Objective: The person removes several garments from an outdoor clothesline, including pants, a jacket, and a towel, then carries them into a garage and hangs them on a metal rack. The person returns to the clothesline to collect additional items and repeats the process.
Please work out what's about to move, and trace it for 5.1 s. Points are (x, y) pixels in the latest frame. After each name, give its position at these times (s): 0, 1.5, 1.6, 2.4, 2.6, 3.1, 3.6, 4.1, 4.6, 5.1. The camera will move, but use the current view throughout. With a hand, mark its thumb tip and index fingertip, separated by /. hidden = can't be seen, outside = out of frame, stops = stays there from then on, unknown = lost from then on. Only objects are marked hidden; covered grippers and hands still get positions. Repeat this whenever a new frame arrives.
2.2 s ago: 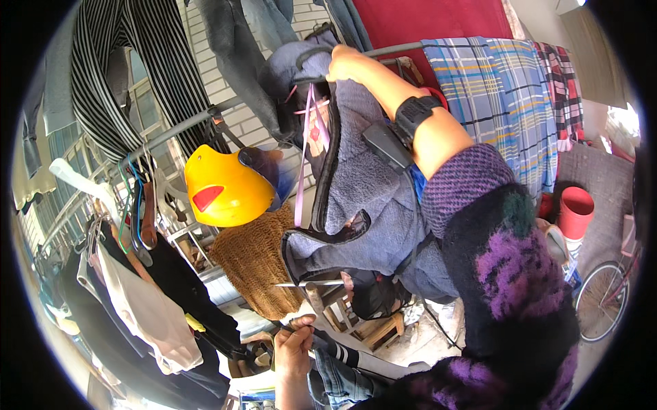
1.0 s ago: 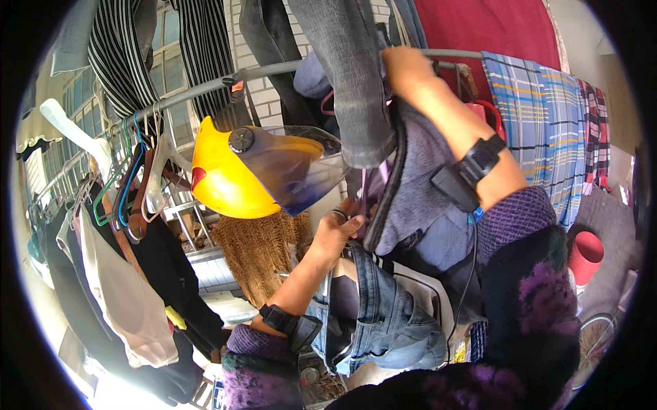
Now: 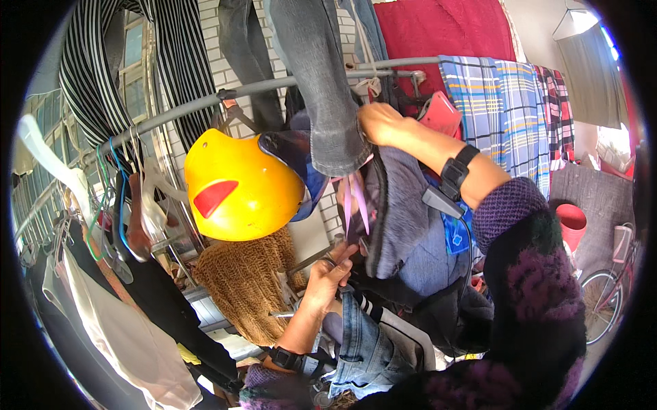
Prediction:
blue-gray fleece-lined floral cover on pink hanger: (395, 210) (400, 267) (399, 263) (423, 226) (426, 213) (401, 217) (387, 214) (372, 233) stops
blue jeans and light gray jacket on hangers: (372, 346) (380, 315) (381, 316) (335, 316) (329, 319) (335, 317) (343, 310) (353, 315) (325, 367) outside
left hand: (350, 263)/(345, 247) (370, 232)/(371, 238) (374, 236)/(374, 241) (325, 239)/(326, 228) (318, 236)/(321, 228) (312, 244)/(314, 236) (312, 250)/(314, 242) (317, 251)/(320, 245) (304, 283)/(303, 271) (326, 352)/(308, 323)
right hand: (368, 128)/(364, 129) (428, 269)/(420, 257) (422, 263)/(415, 246) (374, 90)/(377, 89) (349, 44)/(353, 44) (337, 55)/(340, 51) (333, 72)/(334, 64) (383, 131)/(372, 116) (337, 372)/(342, 318) outside/(342, 365)

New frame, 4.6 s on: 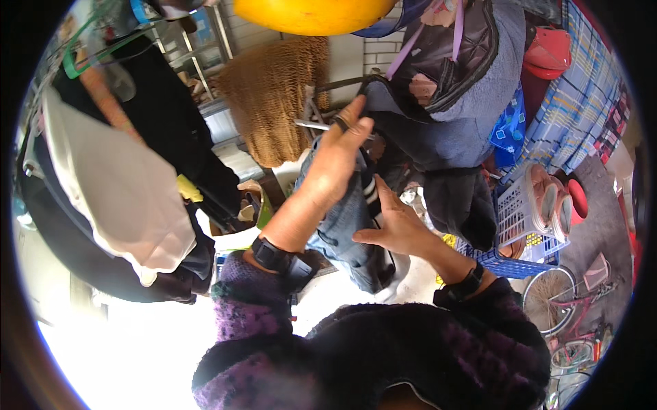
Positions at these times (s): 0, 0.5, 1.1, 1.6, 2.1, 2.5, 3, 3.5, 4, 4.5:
blue jeans and light gray jacket on hangers: (349, 231) (345, 333) (282, 325) (294, 330) (55, 324) (132, 171) (156, 191) (156, 191) hidden hidden
bunch of empty colored hangers: (113, 26) (113, 26) (113, 26) (125, 4) (88, 19) hidden (57, 72) hidden hidden hidden
left hand: (364, 119)/(362, 103) (385, 235)/(364, 178) (197, 208)/(176, 180) (207, 13)/(207, 0) (128, 39)/(130, 35) (117, 67)/(114, 48) (117, 219)/(103, 197) (231, 405)/(225, 397) outside outside
right hand: (356, 239)/(382, 174) (357, 302)/(372, 238) (294, 282)/(298, 208) (304, 200)/(295, 119) outside outside (286, 3)/(283, 6) (263, 318)/(263, 318) (141, 394)/(141, 393) (116, 409)/(118, 409)

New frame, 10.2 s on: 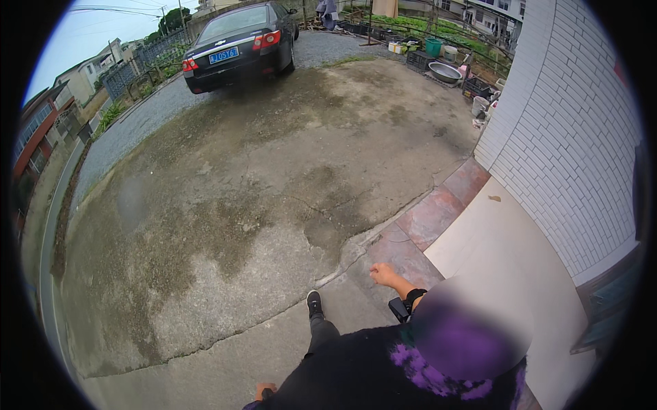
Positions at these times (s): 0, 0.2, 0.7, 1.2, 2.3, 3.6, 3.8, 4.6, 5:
left hand: (276, 383)/(274, 382) (253, 295)/(253, 295) (282, 158)/(282, 162) (292, 94)/(291, 96) (318, 42)/(318, 43) (313, 28)/(312, 29) (305, 26)/(304, 28) (310, 6)/(310, 6) (313, 0)/outside
right hand: (372, 277)/(372, 273) (375, 241)/(376, 241) (362, 144)/(364, 146) (353, 81)/(354, 84) (346, 37)/(346, 39) (332, 18)/(332, 19) (325, 13)/(325, 14) outside outside

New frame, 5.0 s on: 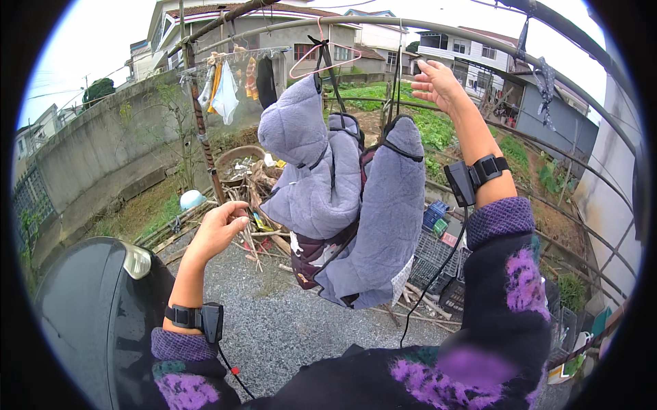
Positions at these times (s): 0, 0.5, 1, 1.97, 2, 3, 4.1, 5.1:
lavender quilted fleece cover with black straps on hangers: (349, 200) (348, 190) (344, 182) (346, 217) (346, 216) (350, 243) outside hidden
metal clip hanger with socks: (231, 80) (231, 80) (231, 80) (229, 77) (229, 76) (244, 77) (435, 212) (589, 345)
left hand: (245, 223)/(247, 208) (295, 94)/(284, 77) (302, 101)/(315, 81) (265, 52)/(270, 50) (267, 53)/(272, 51) (235, 54)/(236, 51) (435, 175)/(442, 171) (608, 303)/(611, 304)
right hand: (417, 60)/(427, 62) (373, 29)/(369, 28) (331, 52)/(336, 44) (339, 86)/(339, 81) (340, 87)/(341, 82) (353, 115)/(355, 107) unknown

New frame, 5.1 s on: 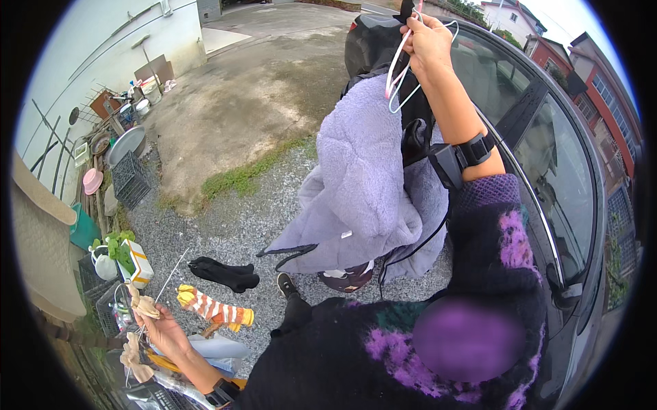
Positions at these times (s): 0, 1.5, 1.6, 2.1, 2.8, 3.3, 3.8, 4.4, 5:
lavender quilted fleece cover with black straps on hangers: (370, 195) (338, 105) (333, 92) (339, 57) (359, 52) (371, 51) (372, 56) (364, 26) (373, 27)
metal clip hanger with socks: (190, 313) (208, 104) (211, 102) (251, 62) (269, 51) (296, 33) (294, 38) (301, 29) (320, 27)
left hand: (141, 314)/(134, 302) (203, 92)/(206, 90) (206, 90)/(209, 87) (252, 54)/(256, 52) (265, 42)/(267, 42) (290, 28)/(293, 27) (297, 32)/(299, 32) (294, 25)/(297, 25) (317, 24)/(320, 24)
right hand: (407, 16)/(408, 15) (421, 8)/(427, 8) outside outside outside outside/(421, 1) (419, 8)/(421, 9) outside outside

